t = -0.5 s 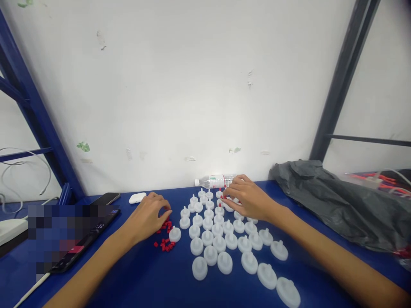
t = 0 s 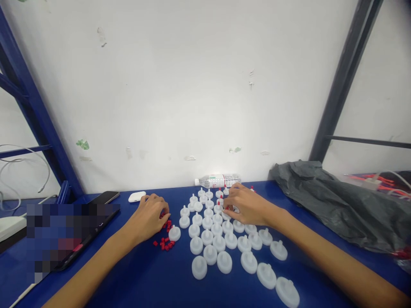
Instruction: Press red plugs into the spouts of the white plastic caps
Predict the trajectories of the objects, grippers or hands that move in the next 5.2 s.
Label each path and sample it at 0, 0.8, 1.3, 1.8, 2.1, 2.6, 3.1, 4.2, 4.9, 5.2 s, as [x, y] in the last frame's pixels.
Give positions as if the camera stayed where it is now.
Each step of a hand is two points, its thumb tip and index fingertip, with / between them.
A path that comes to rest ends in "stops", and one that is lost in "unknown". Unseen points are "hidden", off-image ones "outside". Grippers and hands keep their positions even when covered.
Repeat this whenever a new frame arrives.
white plastic cap: [238, 208] [235, 197] [210, 214] [208, 215] [206, 216] [203, 218] hidden hidden hidden [206, 228]
small red plug: [225, 202] [228, 211] hidden hidden hidden hidden hidden hidden hidden hidden
left hand: [168, 213]/[168, 217] [178, 203]/[180, 202] [196, 223]/[203, 221] [202, 231]/[209, 230] [199, 229]/[207, 230] [196, 228]/[208, 225] [200, 231]/[206, 232] [198, 229]/[206, 229] [203, 228]/[204, 216] [210, 246]/[214, 223]
right hand: [225, 212]/[229, 215] [235, 194]/[237, 196] [212, 217]/[212, 215] [208, 226]/[208, 224] [207, 227]/[206, 224] [207, 225]/[206, 224] [207, 228]/[205, 227] [207, 231]/[206, 227] [207, 232]/[205, 227] [212, 241]/[204, 241]

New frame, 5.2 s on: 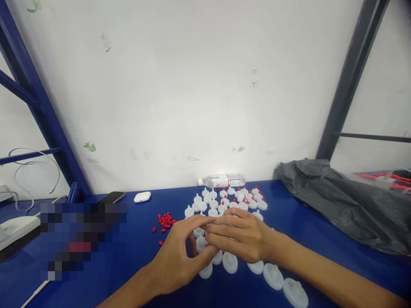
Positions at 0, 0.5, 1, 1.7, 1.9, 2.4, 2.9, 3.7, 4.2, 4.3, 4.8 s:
white plastic cap: [211, 228] [209, 230] [208, 231] [207, 233] [209, 222] [245, 208] [242, 214] [242, 214] [242, 214] hidden hidden
white plastic cap: hidden hidden hidden hidden hidden [257, 217] [257, 217] [256, 214] [229, 201] [224, 204] [214, 218]
small red plug: hidden hidden hidden hidden hidden [238, 200] [243, 208] [243, 208] hidden hidden hidden
left hand: [215, 246]/[219, 223] [215, 243]/[216, 220] [218, 244]/[216, 227] [219, 248]/[216, 230] [210, 236]/[212, 211] [179, 206]/[184, 207] [176, 209]/[178, 215] [179, 219]/[177, 226] [184, 209]/[186, 210] [189, 210]/[192, 209] [204, 228]/[210, 225]
right hand: [218, 240]/[209, 240] [216, 236]/[210, 236] [215, 235]/[209, 236] [215, 243]/[208, 240] [216, 226]/[211, 224] [240, 204]/[245, 206] [242, 195]/[251, 200] [261, 225]/[256, 214] [231, 211]/[226, 200] [225, 210]/[223, 199] [213, 223]/[217, 219]

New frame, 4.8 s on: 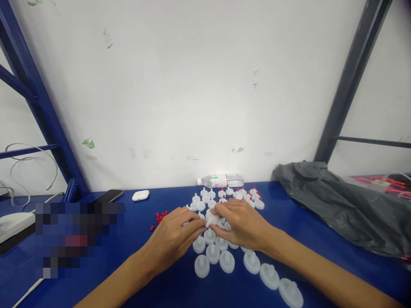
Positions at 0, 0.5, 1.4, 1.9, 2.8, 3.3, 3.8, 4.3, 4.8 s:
white plastic cap: [212, 217] [212, 219] [212, 222] [212, 222] [212, 225] [212, 227] [206, 235] stops
small red plug: hidden hidden hidden hidden [204, 226] [206, 235] [208, 245] [207, 251] [211, 248]
left hand: [202, 228]/[208, 225] [201, 228]/[208, 223] [201, 227]/[206, 223] [199, 224]/[210, 219] [204, 224]/[204, 211] [205, 231]/[208, 209] [214, 251]/[217, 217] [210, 259]/[218, 230] [213, 253]/[217, 221]
right hand: [211, 223]/[215, 219] [213, 225]/[216, 221] [210, 227]/[216, 221] [208, 227]/[213, 219] [210, 237]/[213, 224] [209, 244]/[210, 225] [213, 244]/[209, 229] [210, 247]/[208, 234] [213, 241]/[207, 231]

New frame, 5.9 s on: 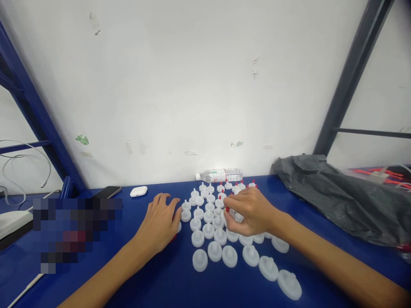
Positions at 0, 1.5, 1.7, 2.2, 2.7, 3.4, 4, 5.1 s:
white plastic cap: [235, 214] [248, 209] stops
white plastic cap: hidden [251, 222] [251, 222] [251, 222] [251, 222] [220, 208] [217, 221] [209, 222]
left hand: [178, 208]/[178, 201] [168, 202]/[170, 208] [169, 206]/[171, 216] [170, 214]/[171, 222] [173, 201]/[178, 202] [197, 217]/[200, 217] [205, 228]/[207, 227] [209, 235]/[208, 211]
right hand: [230, 212]/[238, 218] [242, 194]/[255, 202] [237, 191]/[253, 200] [233, 190]/[252, 202] [253, 224]/[243, 216] [214, 213]/[214, 209] [208, 231]/[207, 228] [209, 230]/[205, 230]

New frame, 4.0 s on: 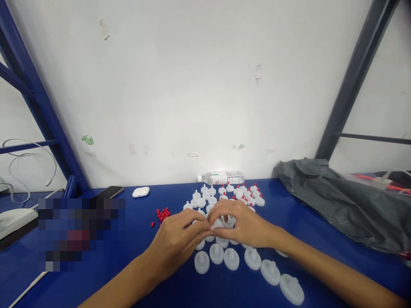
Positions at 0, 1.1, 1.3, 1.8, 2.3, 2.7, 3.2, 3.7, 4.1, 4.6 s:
white plastic cap: [220, 223] [211, 224] [211, 233] [209, 233] [209, 234] [239, 191] [265, 210] [265, 217] stops
white plastic cap: [239, 222] [239, 222] [239, 222] [239, 222] [239, 222] [239, 222] [239, 222] [239, 222] [239, 223] [228, 201]
small red plug: hidden [210, 235] hidden hidden hidden [227, 190] hidden hidden hidden hidden
left hand: [208, 230]/[210, 229] [212, 237]/[211, 213] [215, 247]/[216, 227] [209, 246]/[208, 245] [211, 251]/[213, 226] [191, 219]/[181, 231] [183, 238]/[183, 239] [175, 241]/[175, 244] [187, 231]/[182, 236] [192, 211]/[194, 212]
right hand: [211, 233]/[210, 230] [212, 231]/[208, 231] [213, 239]/[207, 240] [214, 238]/[208, 243] [212, 242]/[207, 244] [232, 186]/[232, 187] [265, 206]/[265, 207] [244, 204]/[245, 203] [239, 219]/[241, 221] [227, 204]/[222, 202]

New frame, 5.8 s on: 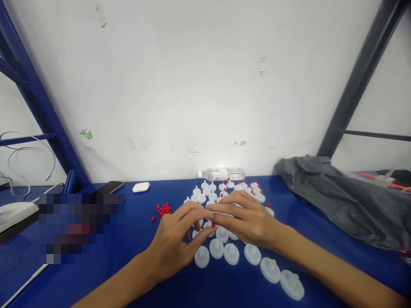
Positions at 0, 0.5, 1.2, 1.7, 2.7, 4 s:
white plastic cap: [217, 217] [211, 231] [228, 201] [240, 208] hidden hidden
white plastic cap: [228, 209] [228, 209] [228, 209] [228, 209] [208, 218] [215, 215]
small red plug: [213, 225] [211, 246] [222, 195] hidden hidden hidden
left hand: [209, 227]/[214, 219] [210, 244]/[217, 217] [189, 207]/[198, 199] [184, 203]/[188, 202] [200, 213]/[202, 212] [180, 214]/[183, 217]
right hand: [222, 217]/[211, 217] [221, 241]/[210, 238] [228, 197]/[225, 196] [237, 206]/[229, 206] [213, 233]/[209, 207] [215, 224]/[213, 210]

